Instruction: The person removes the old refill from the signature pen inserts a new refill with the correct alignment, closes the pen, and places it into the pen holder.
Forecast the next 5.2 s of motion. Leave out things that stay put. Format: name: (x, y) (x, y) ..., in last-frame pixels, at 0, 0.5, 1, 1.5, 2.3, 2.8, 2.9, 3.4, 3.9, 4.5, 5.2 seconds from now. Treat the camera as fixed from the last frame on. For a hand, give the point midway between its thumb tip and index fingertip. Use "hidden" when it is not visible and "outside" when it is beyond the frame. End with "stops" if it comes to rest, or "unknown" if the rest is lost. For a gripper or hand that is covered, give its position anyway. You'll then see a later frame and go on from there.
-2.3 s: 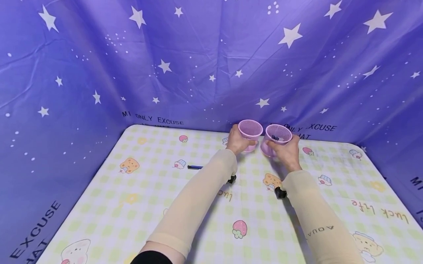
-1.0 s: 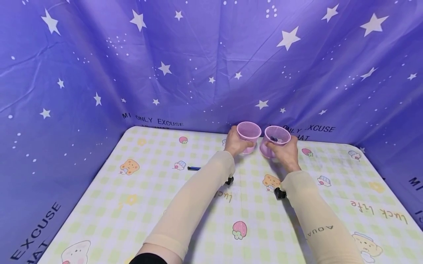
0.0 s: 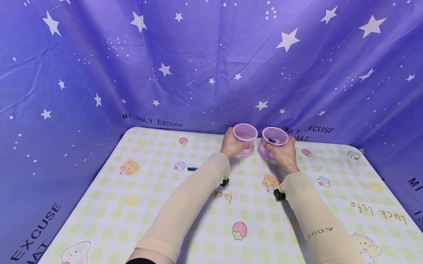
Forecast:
pink mesh pen holder: (245, 139) (243, 139) (243, 140) (242, 140) (240, 140) (237, 140) (237, 140) (235, 140) (233, 140) (231, 141) (228, 140)
pink mesh pen holder with small dark item inside: (273, 143) (272, 143) (271, 143) (269, 143) (267, 144) (266, 144) (265, 144) (264, 144) (262, 144) (261, 144) (258, 144)
left hand: (249, 139) (248, 139) (247, 140) (246, 140) (244, 140) (242, 140) (241, 140) (238, 140) (237, 140) (236, 140) (233, 140)

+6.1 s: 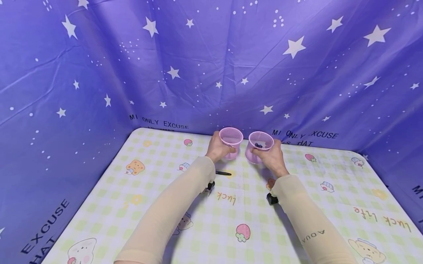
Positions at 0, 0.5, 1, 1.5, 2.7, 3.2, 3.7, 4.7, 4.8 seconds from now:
pink mesh pen holder: (230, 143) (228, 143) (227, 143) (225, 143) (222, 143) (220, 143) (218, 143) stops
pink mesh pen holder with small dark item inside: (259, 147) (258, 147) (256, 147) (255, 147) (252, 147) (251, 148) (249, 148) stops
left hand: (235, 142) (232, 142) (231, 142) (230, 142) (226, 142) (225, 143) (224, 143) stops
right hand: (267, 145) (266, 145) (264, 145) (263, 146) (260, 146) (258, 146) (257, 146) (255, 146) (254, 146)

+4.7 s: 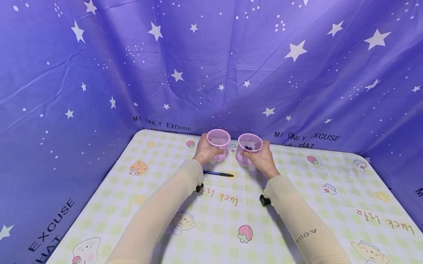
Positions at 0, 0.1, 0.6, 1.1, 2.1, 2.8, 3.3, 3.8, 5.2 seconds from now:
pink mesh pen holder: (218, 145) (218, 145) (216, 145) (213, 145) (212, 145) stops
pink mesh pen holder with small dark item inside: (249, 150) (249, 150) (248, 149) (246, 150) (243, 150) (241, 150) stops
left hand: (223, 144) (223, 144) (221, 145) (219, 145) (217, 145) (215, 145) stops
right hand: (257, 148) (256, 148) (254, 147) (253, 147) (250, 148) (248, 148) stops

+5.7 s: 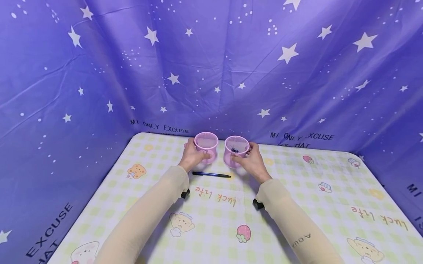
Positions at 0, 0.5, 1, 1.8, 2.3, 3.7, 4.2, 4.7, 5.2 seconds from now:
left hand: (209, 148) (205, 152) (204, 156) (209, 168) (213, 171) (213, 177) stops
right hand: (246, 150) (249, 152) (249, 157) (245, 166) (237, 171) (231, 176) stops

